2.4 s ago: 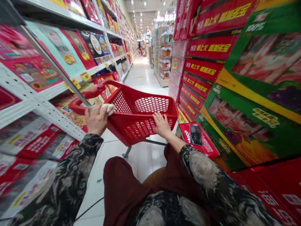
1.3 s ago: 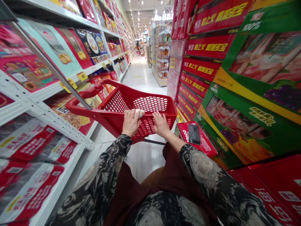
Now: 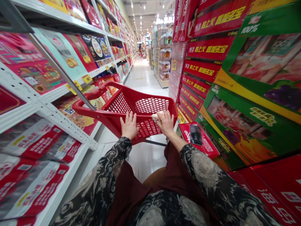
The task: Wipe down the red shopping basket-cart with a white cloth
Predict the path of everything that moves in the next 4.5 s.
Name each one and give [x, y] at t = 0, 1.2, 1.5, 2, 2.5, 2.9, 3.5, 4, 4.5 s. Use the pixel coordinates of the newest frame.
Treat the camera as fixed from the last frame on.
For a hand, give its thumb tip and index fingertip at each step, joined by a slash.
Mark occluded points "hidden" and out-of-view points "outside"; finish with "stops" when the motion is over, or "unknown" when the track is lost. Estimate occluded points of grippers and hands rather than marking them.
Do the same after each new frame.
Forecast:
white cloth: [156, 117] [158, 117] [167, 116] [155, 116] [162, 111] [161, 112] [159, 112] [166, 110] [165, 118]
left hand: [138, 125]/[136, 114] [141, 126]/[139, 114] [141, 126]/[140, 114] [140, 124]/[139, 112] [138, 119]/[139, 109] [135, 120]/[134, 110] [136, 120]/[136, 110] [137, 119]/[136, 110] [141, 125]/[144, 114]
right hand: [158, 121]/[157, 113] [161, 122]/[159, 115] [172, 119]/[169, 114] [157, 119]/[156, 111] [168, 113]/[164, 110] [166, 115]/[162, 112] [157, 109]/[159, 111] [170, 114]/[167, 107] [167, 125]/[161, 121]

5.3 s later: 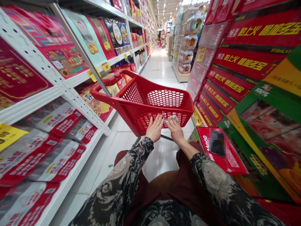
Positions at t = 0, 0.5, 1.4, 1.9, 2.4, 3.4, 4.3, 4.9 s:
white cloth: [170, 119] [165, 112] [156, 115] [140, 108] [137, 115] [112, 100] [132, 103] [146, 113]
left hand: [159, 129]/[164, 119] [154, 124]/[157, 114] [143, 126]/[145, 115] [135, 121]/[135, 109] [131, 127]/[130, 115] [117, 123]/[109, 108] [129, 123]/[125, 110] [141, 126]/[140, 113]
right hand: [171, 127]/[165, 123] [163, 119]/[158, 114] [154, 123]/[149, 121] [140, 116]/[134, 112] [139, 121]/[133, 120] [112, 111]/[107, 108] [130, 112]/[126, 110] [147, 118]/[142, 114]

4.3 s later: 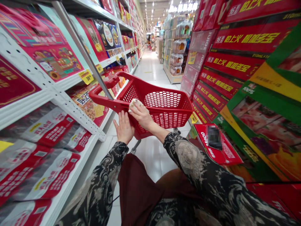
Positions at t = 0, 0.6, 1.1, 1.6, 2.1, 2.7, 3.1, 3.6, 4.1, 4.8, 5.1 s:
white cloth: [134, 105] [148, 114] [157, 115] [164, 108] [171, 116] [177, 111] [174, 113] [179, 116] [181, 116] [175, 114] [170, 114]
left hand: [132, 125]/[126, 112] [143, 127]/[141, 114] [150, 129]/[151, 116] [159, 121]/[159, 108] [165, 125]/[168, 114] [171, 127]/[174, 114] [174, 119]/[175, 109] [178, 126]/[184, 119] [171, 126]/[174, 116] [167, 128]/[170, 118] [162, 123]/[163, 111]
right hand: [132, 113]/[128, 112] [149, 119]/[144, 115] [156, 124]/[152, 122] [165, 114]/[160, 110] [173, 124]/[167, 121] [179, 120]/[173, 115] [179, 118]/[175, 109] [180, 122]/[180, 111] [182, 125]/[177, 119] [173, 123]/[168, 118] [173, 119]/[168, 113]

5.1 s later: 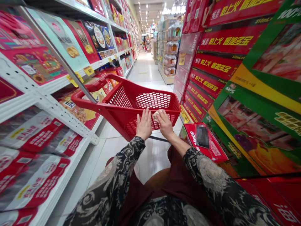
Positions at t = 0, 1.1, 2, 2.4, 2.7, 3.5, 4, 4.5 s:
white cloth: [157, 116] [149, 115] [163, 109] [172, 109] [167, 109] [156, 106] [157, 107] [151, 111]
red shopping basket-cart: [135, 108] [137, 108] [138, 108] [139, 108] [136, 108] [138, 107] [142, 108] [142, 111]
left hand: [149, 124]/[150, 112] [140, 125]/[141, 114] [140, 120]/[140, 108] [142, 120]/[142, 109] [140, 120]/[138, 109] [143, 119]/[141, 106] [147, 119]/[145, 107] [108, 116]/[101, 104]
right hand: [160, 120]/[155, 114] [148, 124]/[143, 121] [168, 113]/[162, 106] [176, 114]/[175, 105] [171, 114]/[168, 105] [160, 110]/[156, 102] [161, 111]/[157, 102] [155, 116]/[151, 105]

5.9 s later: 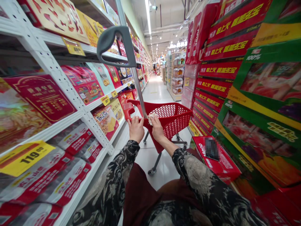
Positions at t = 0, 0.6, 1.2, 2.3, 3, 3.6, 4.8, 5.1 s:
white cloth: [151, 119] [155, 128] [151, 131] [148, 122] [149, 122] [149, 117] [152, 118] [151, 119]
left hand: [142, 126]/[144, 118] [142, 139]/[145, 128] [145, 141]/[146, 129] [143, 139]/[141, 126] [143, 138]/[144, 125] [143, 132]/[142, 119] [142, 127]/[139, 116] [142, 128]/[141, 117]
right hand: [154, 125]/[149, 116] [158, 134]/[153, 128] [153, 135]/[149, 132] [149, 129]/[145, 123] [150, 130]/[145, 125] [150, 124]/[146, 118] [155, 123]/[151, 116] [156, 122]/[151, 116]

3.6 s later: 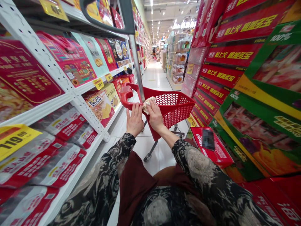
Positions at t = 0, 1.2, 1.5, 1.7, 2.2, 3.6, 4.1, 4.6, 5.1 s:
white cloth: [148, 104] [151, 106] [151, 106] [159, 107] [153, 107] [158, 82] [150, 95] [148, 79] [147, 74]
red shopping basket-cart: [159, 108] [159, 109] [160, 109] [160, 109] [159, 110] [165, 111] stops
left hand: [141, 120]/[141, 105] [140, 114]/[138, 102] [141, 115]/[139, 103] [142, 115]/[141, 104] [145, 113]/[145, 106] [149, 113]/[148, 100] [145, 112]/[145, 97] [143, 110]/[139, 93] [146, 110]/[142, 93]
right hand: [150, 112]/[145, 105] [154, 111]/[150, 103] [155, 110]/[150, 103] [162, 111]/[158, 103] [156, 111]/[152, 102] [160, 91]/[153, 78] [153, 105]/[146, 102] [151, 92]/[141, 88] [150, 89]/[140, 85]

